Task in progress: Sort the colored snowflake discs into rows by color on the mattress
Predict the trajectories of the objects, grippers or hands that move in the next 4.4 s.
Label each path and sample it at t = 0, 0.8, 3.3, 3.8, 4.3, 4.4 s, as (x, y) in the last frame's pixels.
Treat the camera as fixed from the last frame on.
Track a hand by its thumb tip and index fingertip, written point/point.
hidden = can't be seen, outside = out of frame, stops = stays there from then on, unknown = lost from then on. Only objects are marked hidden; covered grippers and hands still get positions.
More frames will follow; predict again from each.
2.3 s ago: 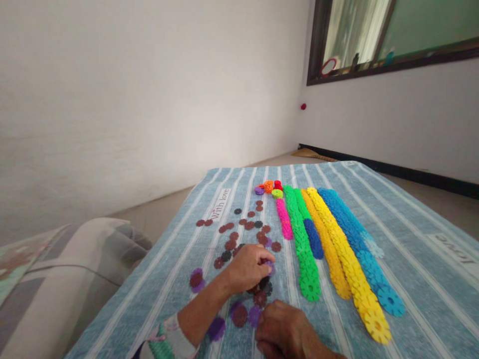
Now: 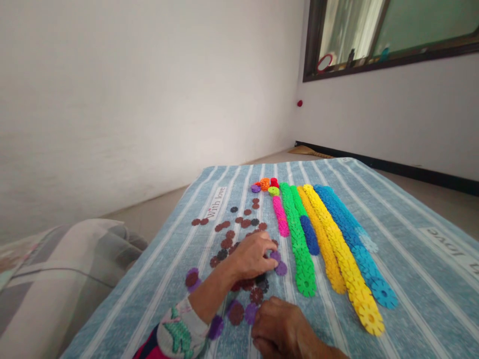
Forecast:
purple snowflake disc: (275, 256) (279, 265) (254, 188) stops
purple snowflake disc: (281, 268) (282, 268) (254, 190) stops
left hand: (274, 263)/(274, 258) (280, 277)/(277, 272) (254, 188)/(250, 189) (233, 196)/(232, 200) (193, 254)/(195, 257) (190, 260)/(193, 261)

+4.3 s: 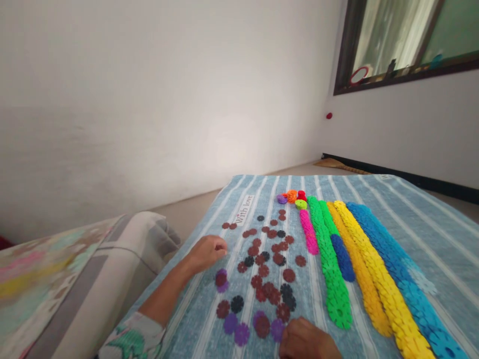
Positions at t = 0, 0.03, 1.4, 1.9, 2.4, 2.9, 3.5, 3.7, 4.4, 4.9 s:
small stack of purple snowflake discs: (222, 280) (222, 280) (223, 276) (225, 279) (228, 281) (254, 301) (255, 304) (258, 305) (277, 333) (281, 331)
left hand: (224, 252)/(226, 255) (222, 257)/(224, 259) (226, 283)/(226, 271) (222, 286)/(222, 281) (232, 285)/(228, 285) (255, 303)/(255, 307) (254, 303)/(261, 309) (259, 305)/(264, 306) (280, 331)/(280, 331) (281, 331)/(281, 331)
right hand: (272, 350)/outside (272, 350)/outside (285, 355)/outside (284, 355)/outside (286, 358)/outside (287, 340)/(277, 327) (286, 339)/(277, 336) (288, 338)/(278, 338) (282, 341)/(276, 347) (287, 334)/(283, 338)

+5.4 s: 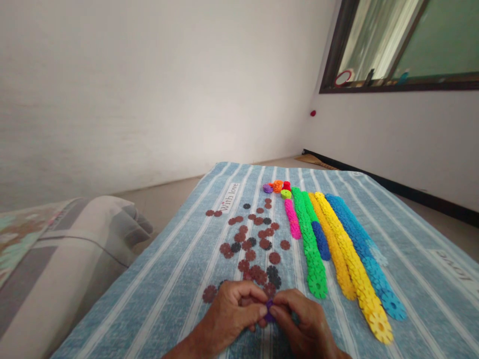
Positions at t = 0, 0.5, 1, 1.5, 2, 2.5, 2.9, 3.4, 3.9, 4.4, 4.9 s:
small stack of purple snowflake discs: (269, 309) (268, 311) (268, 318) (271, 320) (276, 315) (274, 315) (273, 315) (274, 314) (274, 316) (273, 319) (269, 321)
purple snowflake disc: (246, 302) (246, 302) (246, 302) (246, 302) (246, 302) (248, 303) (249, 301) (242, 295) (246, 288) (269, 314) (267, 319)
left hand: (271, 312)/(269, 312) (267, 309)/(266, 307) (267, 315)/(263, 297) (256, 298)/(255, 294) (235, 317)/(241, 320) (251, 310)/(250, 316) (252, 313)/(251, 311) (244, 303)/(244, 304) (251, 297)/(250, 293) (271, 320)/(277, 314) (268, 329)/(273, 313)
right hand: (275, 310)/(272, 313) (268, 324)/(264, 304) (269, 322)/(265, 318) (273, 324)/(268, 316) (276, 321)/(273, 318) (276, 319)/(273, 321) (276, 320)/(271, 314) (276, 322)/(270, 311) (277, 322)/(271, 316) (273, 330)/(268, 311) (263, 335)/(260, 307)

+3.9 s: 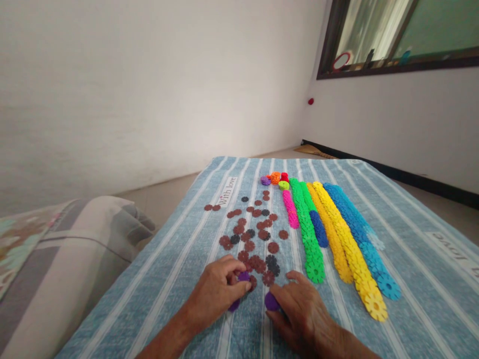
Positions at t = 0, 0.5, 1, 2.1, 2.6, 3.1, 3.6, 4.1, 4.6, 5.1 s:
small stack of purple snowflake discs: (272, 301) (270, 305) (267, 306) (269, 311) (270, 312) (270, 313) (270, 314) (269, 313) (270, 312) (272, 303)
purple snowflake disc: (244, 277) (266, 300) (265, 304) hidden hidden hidden hidden hidden hidden hidden
purple snowflake disc: (234, 304) (234, 304) (234, 304) (234, 304) (234, 304) (234, 301) (219, 297) (221, 295) (239, 292) (268, 296)
purple snowflake disc: hidden hidden hidden (215, 297) (215, 297) (215, 297) (215, 297) (218, 301) (237, 295) (269, 299)
left hand: (249, 285)/(249, 282) (267, 305)/(275, 299) (266, 313)/(270, 299) (271, 322)/(272, 304) (237, 296)/(236, 293) (230, 309)/(230, 309) (213, 302)/(207, 304) (216, 303)/(212, 302) (237, 298)/(230, 297) (271, 306)/(263, 295)
right hand: (274, 307)/(269, 302) (270, 314)/(265, 297) (262, 319)/(258, 294) (269, 319)/(261, 300) (273, 318)/(267, 305) (273, 319)/(266, 306) (275, 319)/(267, 309) (273, 319)/(266, 308) (273, 319)/(266, 309) (273, 306)/(268, 299)

